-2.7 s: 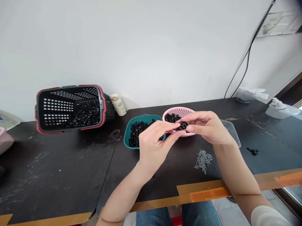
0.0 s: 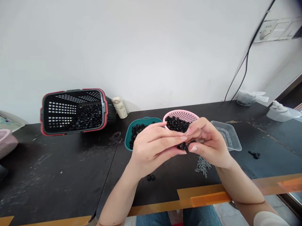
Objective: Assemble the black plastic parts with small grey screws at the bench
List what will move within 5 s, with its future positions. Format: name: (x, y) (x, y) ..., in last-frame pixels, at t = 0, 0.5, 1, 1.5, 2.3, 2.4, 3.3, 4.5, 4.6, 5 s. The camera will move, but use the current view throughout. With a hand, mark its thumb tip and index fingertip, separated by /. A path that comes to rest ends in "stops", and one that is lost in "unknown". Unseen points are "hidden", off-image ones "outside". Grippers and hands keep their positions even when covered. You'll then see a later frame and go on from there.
black plastic wheel assembly: (184, 146) (183, 147) (182, 148) (178, 141) (180, 146) (179, 146) (179, 151) (155, 172) (153, 176) (151, 176)
left hand: (185, 153)/(191, 143) (185, 153)/(192, 144) (182, 151)/(189, 143) (180, 145)/(186, 136) (191, 159)/(194, 126) (191, 157)/(192, 126) (190, 157)/(193, 130) (154, 145)/(155, 142) (154, 143)/(154, 142) (156, 131)/(158, 129)
right hand: (189, 149)/(190, 135) (188, 148)/(193, 138) (185, 149)/(196, 141) (183, 140)/(195, 142) (187, 144)/(193, 140) (189, 145)/(191, 139) (181, 161)/(196, 148) (156, 176)/(151, 175) (154, 180)/(149, 176) (196, 150)/(196, 151)

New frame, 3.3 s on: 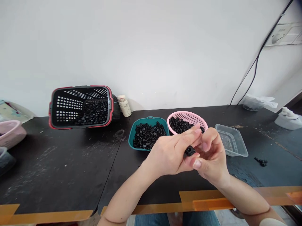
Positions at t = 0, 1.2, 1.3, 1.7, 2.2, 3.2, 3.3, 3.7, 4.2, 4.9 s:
black plastic wheel assembly: (190, 151) (158, 172) (156, 175) stops
small black plastic wheel: hidden hidden hidden hidden hidden (168, 128) (168, 127) (175, 133) (177, 134) (186, 136)
left hand: (200, 157)/(204, 131) (157, 144)/(158, 141) (157, 142)/(158, 141) (161, 130)/(162, 128) (167, 121)/(162, 132) (172, 131)/(170, 128) (171, 131)/(170, 128) (177, 138)/(176, 133) (180, 139)/(180, 134) (189, 141)/(184, 134)
right hand: (191, 161)/(206, 149) (159, 176)/(154, 174) (156, 179)/(152, 175) (200, 153)/(199, 153) (205, 154)/(206, 156) (207, 156)/(207, 157) (207, 155)/(208, 157) (204, 155)/(204, 156) (209, 156)/(206, 158) (215, 139)/(219, 132)

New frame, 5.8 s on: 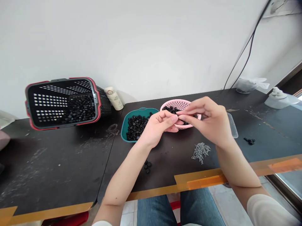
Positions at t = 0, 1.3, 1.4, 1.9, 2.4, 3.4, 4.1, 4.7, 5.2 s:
small black plastic wheel: hidden (167, 107) (168, 108) (179, 117) (181, 121) (180, 124) (179, 124) (170, 128) (171, 129)
small grey screw: hidden (166, 105) (167, 106) (181, 116) hidden hidden hidden hidden hidden
black plastic wheel housing: hidden hidden (184, 117) (189, 114) (186, 120) (186, 122) (183, 121) (173, 128) (175, 129)
left hand: (177, 117)/(175, 120) (166, 108)/(165, 105) (167, 108)/(166, 105) (182, 122)/(177, 115) (185, 125)/(181, 119) (186, 131)/(180, 123) (185, 132)/(175, 125) (192, 140)/(163, 130) (193, 141)/(172, 127)
right hand: (182, 119)/(186, 113) (184, 122)/(186, 123) (184, 119)/(182, 118) (191, 120)/(186, 110) (188, 126)/(188, 117) (187, 129)/(198, 120) (185, 128)/(195, 119) (181, 129)/(180, 124) (181, 125)/(179, 124)

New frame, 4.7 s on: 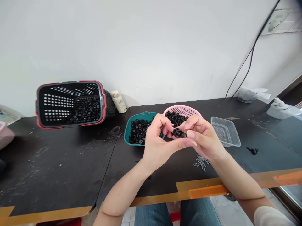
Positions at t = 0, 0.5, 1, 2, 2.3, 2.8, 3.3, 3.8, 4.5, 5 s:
black plastic wheel housing: (180, 133) (181, 134) (183, 130) (182, 133) (181, 133) (180, 132) (182, 134) (183, 129) (182, 135) (182, 142)
left hand: (198, 145)/(169, 134) (199, 146)/(179, 132) (187, 136)/(187, 126) (187, 137)/(186, 129) (186, 136)/(186, 129) (185, 135)/(184, 128) (188, 137)/(185, 132) (192, 140)/(190, 115) (194, 144)/(190, 128) (195, 152)/(192, 134)
right hand: (187, 134)/(186, 130) (188, 130)/(185, 129) (189, 132)/(188, 127) (186, 134)/(190, 134) (186, 132)/(189, 133) (186, 132)/(189, 133) (186, 133)/(191, 132) (188, 130)/(193, 131) (189, 132)/(193, 135) (190, 155)/(195, 142)

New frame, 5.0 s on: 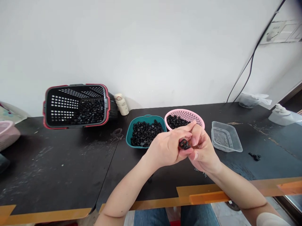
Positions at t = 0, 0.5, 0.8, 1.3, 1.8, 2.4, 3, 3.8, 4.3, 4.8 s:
black plastic wheel housing: (184, 144) (182, 137) (182, 138) (183, 135) (183, 138) (189, 138) (190, 140) (192, 139) (192, 137) (191, 141)
left hand: (197, 154)/(193, 137) (193, 147)/(191, 132) (191, 147)/(193, 131) (193, 141)/(188, 133) (196, 149)/(182, 138) (188, 140)/(189, 151) (186, 137)/(184, 154) (193, 139)/(191, 152) (188, 136)/(194, 151) (185, 134)/(189, 155)
right hand: (191, 156)/(196, 144) (195, 143)/(193, 139) (190, 142)/(190, 136) (188, 133)/(184, 128) (188, 139)/(186, 135) (197, 134)/(200, 142) (197, 136)/(203, 142) (200, 136)/(193, 132) (198, 134)/(185, 131) (193, 141)/(180, 129)

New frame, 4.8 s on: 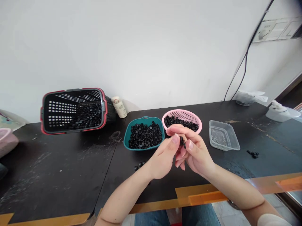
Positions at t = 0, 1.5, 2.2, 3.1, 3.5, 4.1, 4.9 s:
black plastic wheel housing: (183, 142) (190, 143) (188, 144) (185, 144) (184, 145) (182, 146) (183, 138)
left hand: (177, 135)/(182, 156) (190, 149)/(186, 149) (191, 149)/(191, 138) (190, 151)/(192, 140) (187, 153)/(191, 142) (184, 151)/(191, 141) (190, 152)/(192, 133)
right hand: (185, 142)/(173, 131) (197, 141)/(189, 138) (198, 143)/(193, 137) (191, 140)/(185, 155) (188, 142)/(181, 151) (186, 144)/(179, 151) (185, 136)/(186, 146)

